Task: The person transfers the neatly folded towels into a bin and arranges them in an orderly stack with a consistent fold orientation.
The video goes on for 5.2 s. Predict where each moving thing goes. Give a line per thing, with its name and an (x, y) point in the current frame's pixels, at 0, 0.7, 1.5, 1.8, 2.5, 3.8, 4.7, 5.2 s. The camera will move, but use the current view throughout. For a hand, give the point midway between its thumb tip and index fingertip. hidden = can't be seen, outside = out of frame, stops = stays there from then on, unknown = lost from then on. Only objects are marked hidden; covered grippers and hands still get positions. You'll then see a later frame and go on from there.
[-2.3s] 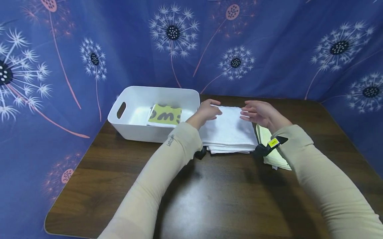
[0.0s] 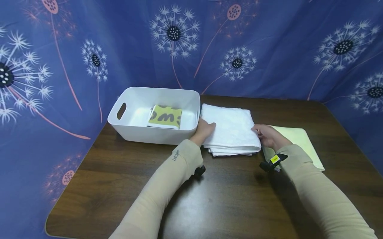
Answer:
white folded towel: (230, 129) (232, 129) (236, 126) (239, 124) (245, 119) (243, 107) (234, 102) (227, 98)
left hand: (208, 120) (209, 121) (214, 117) (217, 115) (223, 108) (217, 94) (208, 87) (201, 85)
right hand: (256, 130) (259, 130) (263, 124) (265, 120) (276, 115) (275, 104) (267, 98) (260, 94)

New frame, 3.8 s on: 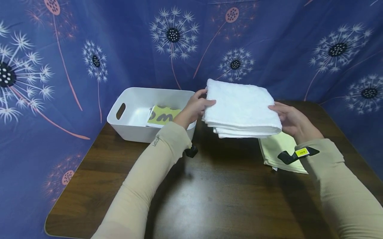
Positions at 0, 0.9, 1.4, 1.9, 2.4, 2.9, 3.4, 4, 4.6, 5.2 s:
white folded towel: (241, 107) (233, 102) (226, 99) (218, 97) (208, 96) (196, 94) (188, 93) (176, 92) (168, 95) (163, 99)
left hand: (216, 95) (207, 88) (200, 86) (193, 84) (184, 82) (174, 81) (165, 82) (154, 80) (146, 83) (142, 88)
right hand: (273, 104) (264, 98) (258, 95) (250, 94) (241, 91) (229, 88) (220, 88) (208, 89) (199, 91) (193, 96)

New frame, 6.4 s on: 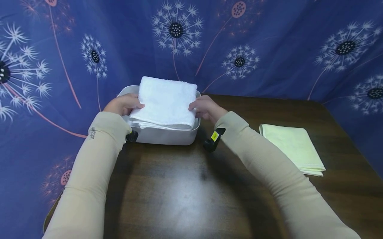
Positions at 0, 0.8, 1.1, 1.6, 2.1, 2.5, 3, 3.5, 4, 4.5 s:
white folded towel: (166, 103) (162, 110) (161, 111) (162, 111) (168, 118) stops
left hand: (144, 101) (142, 115) (140, 114) (139, 114) (138, 100) (142, 94) (156, 93) (170, 91) (185, 90) (198, 91)
right hand: (192, 107) (189, 111) (189, 113) (188, 112) (189, 106) (191, 99) (200, 96) (214, 95) (226, 93) (239, 93)

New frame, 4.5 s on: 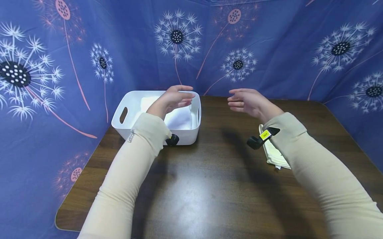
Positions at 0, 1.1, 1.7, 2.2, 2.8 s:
left hand: (197, 92) (221, 94) (233, 96) (243, 100) (253, 104)
right hand: (235, 93) (262, 91) (277, 94) (290, 98) (304, 101)

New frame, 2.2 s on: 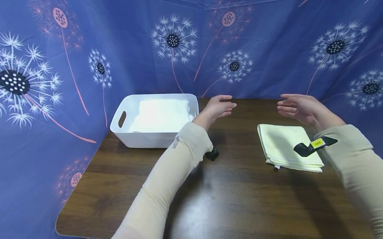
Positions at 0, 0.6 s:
left hand: (239, 101) (249, 104)
right hand: (285, 97) (299, 100)

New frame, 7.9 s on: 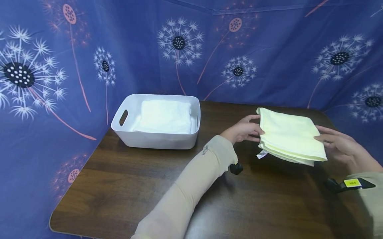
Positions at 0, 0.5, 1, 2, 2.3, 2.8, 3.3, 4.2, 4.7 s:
pale yellow folded towel: (290, 135) (286, 130) (281, 124) (263, 116) (255, 112) (244, 107) (233, 103) (211, 99) (200, 99)
left hand: (269, 125) (264, 120) (259, 113) (241, 105) (234, 101) (223, 96) (212, 92) (190, 90) (179, 91)

